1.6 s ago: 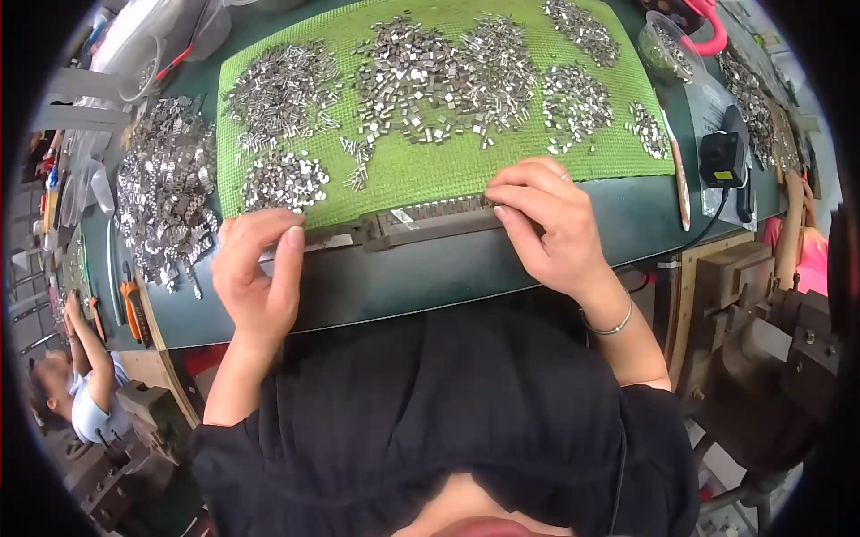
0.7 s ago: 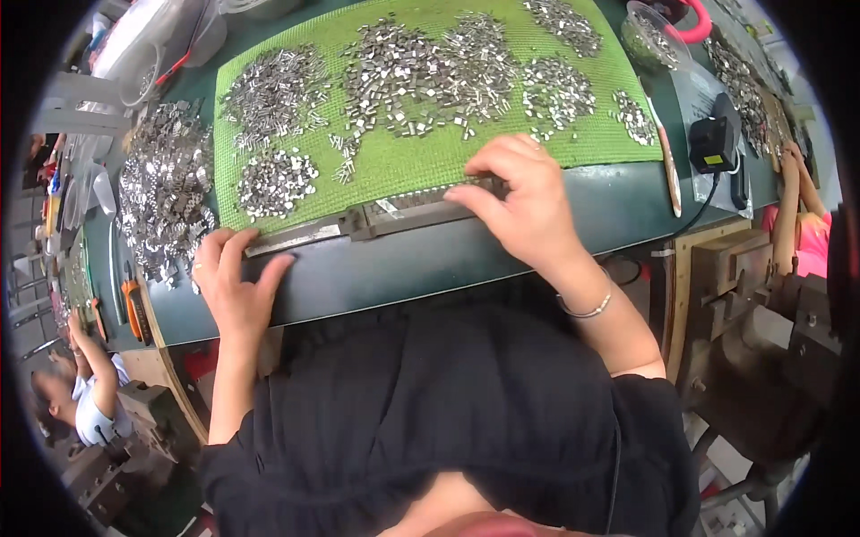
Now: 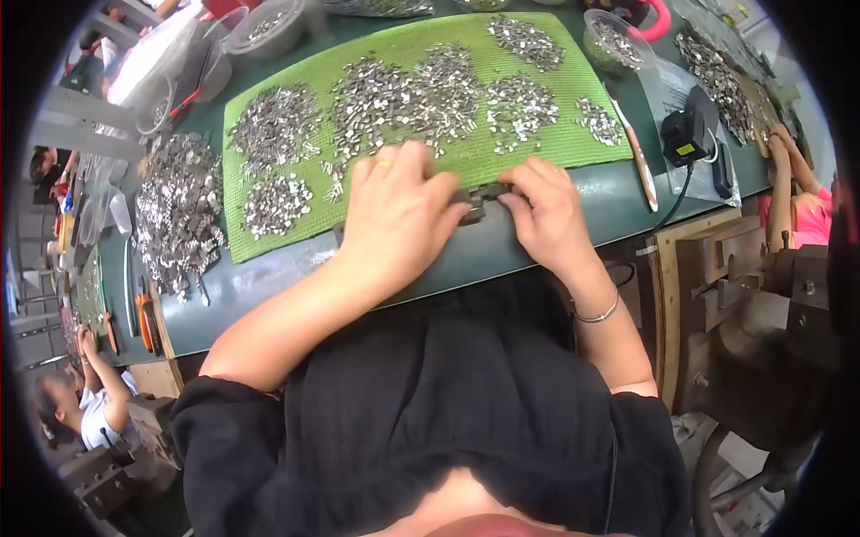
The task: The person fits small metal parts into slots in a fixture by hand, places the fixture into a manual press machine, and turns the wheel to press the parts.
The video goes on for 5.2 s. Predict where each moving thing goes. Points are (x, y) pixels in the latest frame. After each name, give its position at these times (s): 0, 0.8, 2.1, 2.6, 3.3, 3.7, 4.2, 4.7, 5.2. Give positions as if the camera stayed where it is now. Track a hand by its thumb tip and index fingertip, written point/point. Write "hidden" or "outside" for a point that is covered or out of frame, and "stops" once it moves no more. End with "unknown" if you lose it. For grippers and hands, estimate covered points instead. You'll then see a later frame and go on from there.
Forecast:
hinged metal fixture: (470, 204) (446, 213) (446, 213) (432, 218) (430, 219) (412, 223) stops
left hand: (459, 212)/(448, 189) (432, 193)/(434, 147) (426, 226)/(428, 213) (414, 245)/(423, 210) (414, 203)/(415, 178) (456, 153)/(466, 146) (452, 141)/(457, 138) (416, 177)/(417, 168) (425, 219)/(425, 214)
right hand: (508, 196)/(508, 184) (497, 189)/(476, 169) (498, 176)/(500, 173) (456, 211)/(453, 206) (469, 248)/(457, 219) (545, 133)/(540, 114) (537, 61)/(536, 60) (545, 52)/(552, 49) (488, 161)/(487, 164)

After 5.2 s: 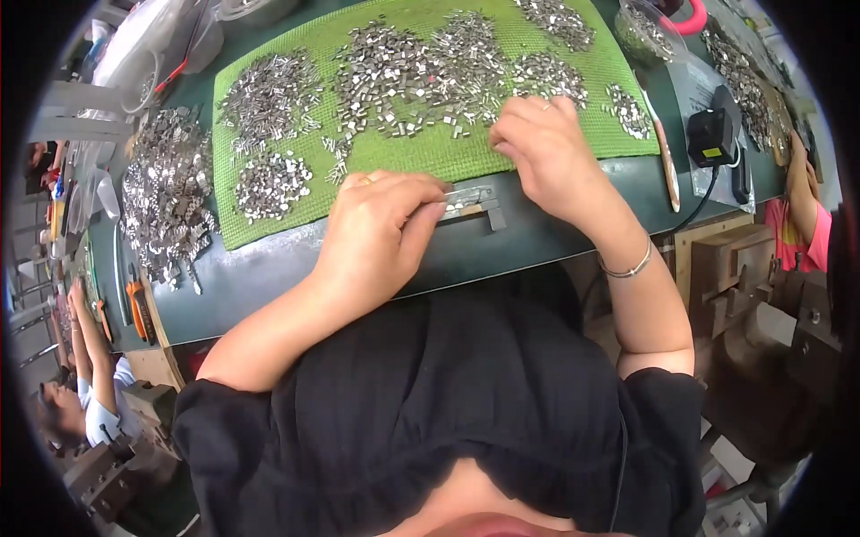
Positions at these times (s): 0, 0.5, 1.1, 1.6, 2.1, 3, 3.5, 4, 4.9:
hinged metal fixture: (460, 205) (460, 205) (460, 205) (460, 205) (429, 213) (399, 219) stops
left hand: (435, 208)/(436, 203) (426, 225)/(431, 215) (331, 180)/(330, 170) (328, 186)/(331, 182) (374, 227)/(380, 218) (362, 239)/(338, 183) (327, 210)/(328, 189) (336, 189)/(340, 185) (358, 236)/(359, 228)
right hand: (504, 144)/(503, 148) (510, 150)/(508, 148) (518, 147)/(519, 142) (483, 204)/(483, 202) (483, 213)/(482, 201) (448, 224)/(433, 192) (369, 149)/(375, 152) (412, 152)/(410, 147) (417, 211)/(420, 206)

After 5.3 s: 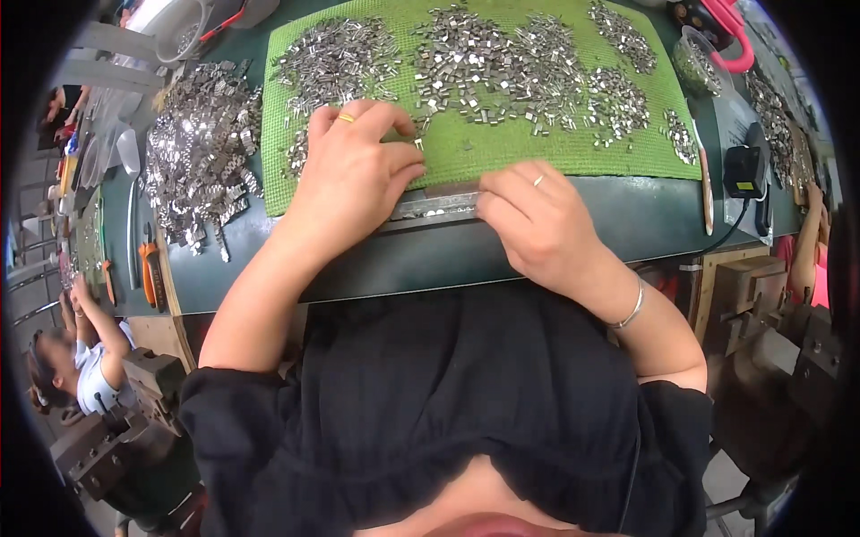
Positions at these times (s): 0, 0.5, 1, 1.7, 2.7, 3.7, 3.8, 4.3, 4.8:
hinged metal fixture: (446, 205) (475, 203) (475, 203) (475, 203) (475, 203) (452, 209) (446, 207) (464, 208) (705, 292)
left hand: (415, 167)/(417, 159) (430, 207)/(437, 197) (431, 225)/(446, 205) (404, 159)/(399, 157) (446, 212)/(446, 204) (417, 230)/(442, 195) (414, 229)/(435, 195) (384, 240)/(376, 212) (695, 256)/(713, 229)
right hand: (490, 220)/(494, 212) (476, 142)/(479, 144) (481, 130)/(486, 140) (482, 205)/(485, 202) (451, 159)/(444, 153) (471, 206)/(479, 203) (472, 217)/(478, 210) (544, 244)/(536, 182) (689, 361)/(720, 333)

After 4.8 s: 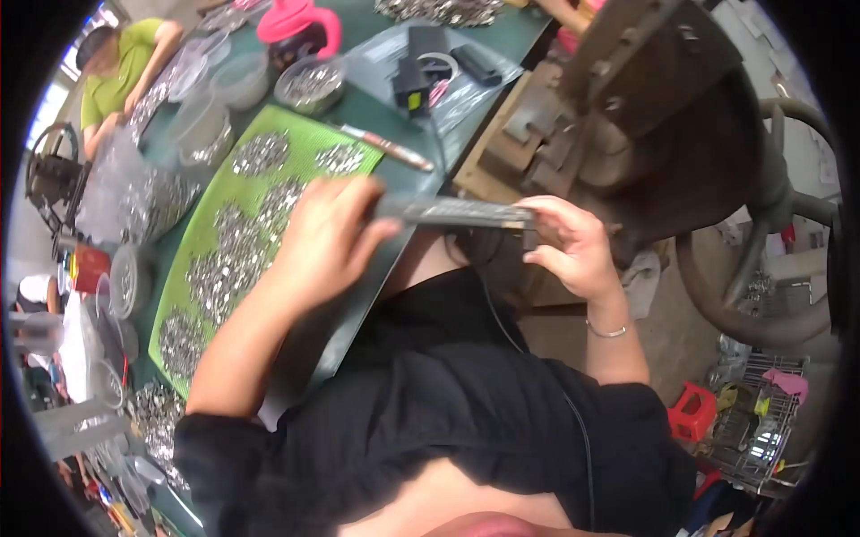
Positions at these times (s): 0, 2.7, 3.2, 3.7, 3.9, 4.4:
hinged metal fixture: (454, 215) (533, 113) (529, 116) (524, 110) (470, 151) (298, 354)
press handwheel: (771, 215) (757, 257) (748, 262) (731, 271) stops
left hand: (393, 228)/(379, 197) (547, 155)/(512, 84) (551, 156)/(517, 101) (524, 137)/(504, 117) (457, 184)/(441, 180) (298, 379)/(266, 376)
right hand: (525, 254)/(517, 206) (793, 340)/(813, 310) unknown

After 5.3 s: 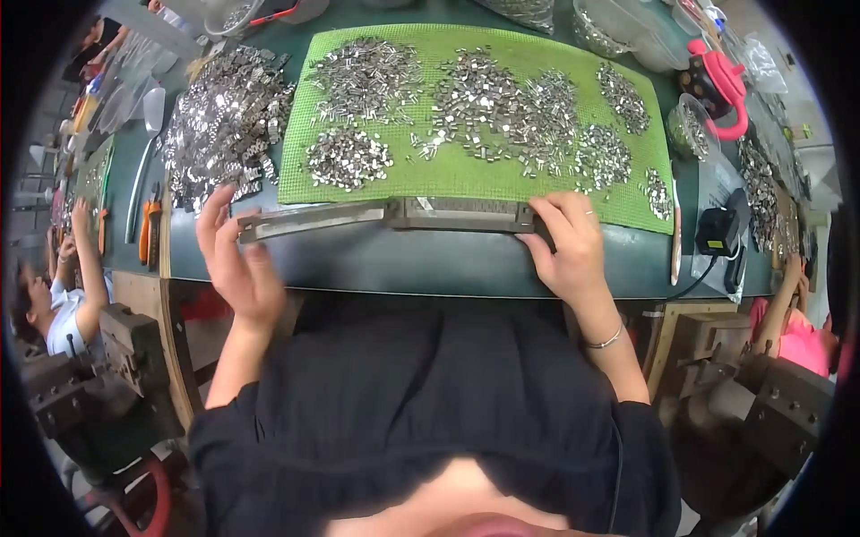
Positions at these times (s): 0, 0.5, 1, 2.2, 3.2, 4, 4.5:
hinged metal fixture: (450, 216) (466, 221) (464, 219) (453, 220) (458, 224) (402, 215) (402, 215)
metal link watch band: (464, 205) (472, 212) (287, 96) hidden hidden hidden hidden
left hand: (254, 236)/(251, 203) (433, 224)/(428, 199) (261, 123)/(250, 114) (302, 150)/(302, 145) (436, 222)/(445, 211) (325, 130)/(330, 123) (290, 186)/(290, 180)
right hand: (526, 233)/(534, 198) (516, 240)/(529, 206) (517, 232)/(531, 197) (410, 138)/(403, 136) (469, 219)/(466, 214) (421, 166)/(416, 160) (404, 165)/(404, 164)

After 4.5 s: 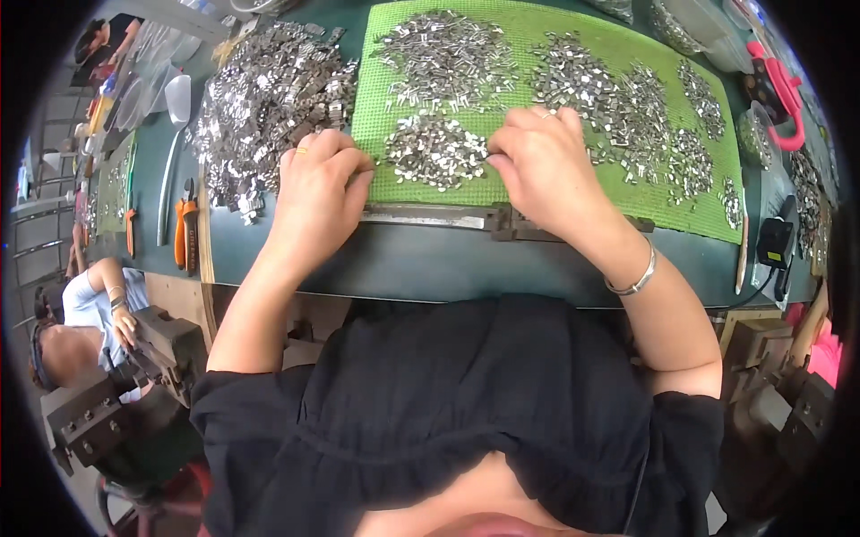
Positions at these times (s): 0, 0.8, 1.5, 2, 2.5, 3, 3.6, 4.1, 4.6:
hinged metal fixture: (521, 226) (521, 226) (563, 231) (537, 226) (566, 230) (567, 230) (563, 229) (518, 227) (518, 227)
left hand: (362, 177)/(361, 171) (355, 175)/(357, 170) (526, 223)/(534, 212) (458, 223)/(473, 184) (520, 231)/(534, 213) (524, 227)/(536, 215) (534, 218)/(534, 200) (397, 182)/(389, 177) (383, 183)/(379, 177)
right hand: (497, 158)/(497, 156) (514, 166)/(504, 169) (568, 223)/(570, 219) (560, 221)/(564, 215) (583, 216)/(585, 205) (578, 220)/(582, 211) (581, 217)/(583, 208) (529, 167)/(528, 161) (485, 177)/(496, 181)

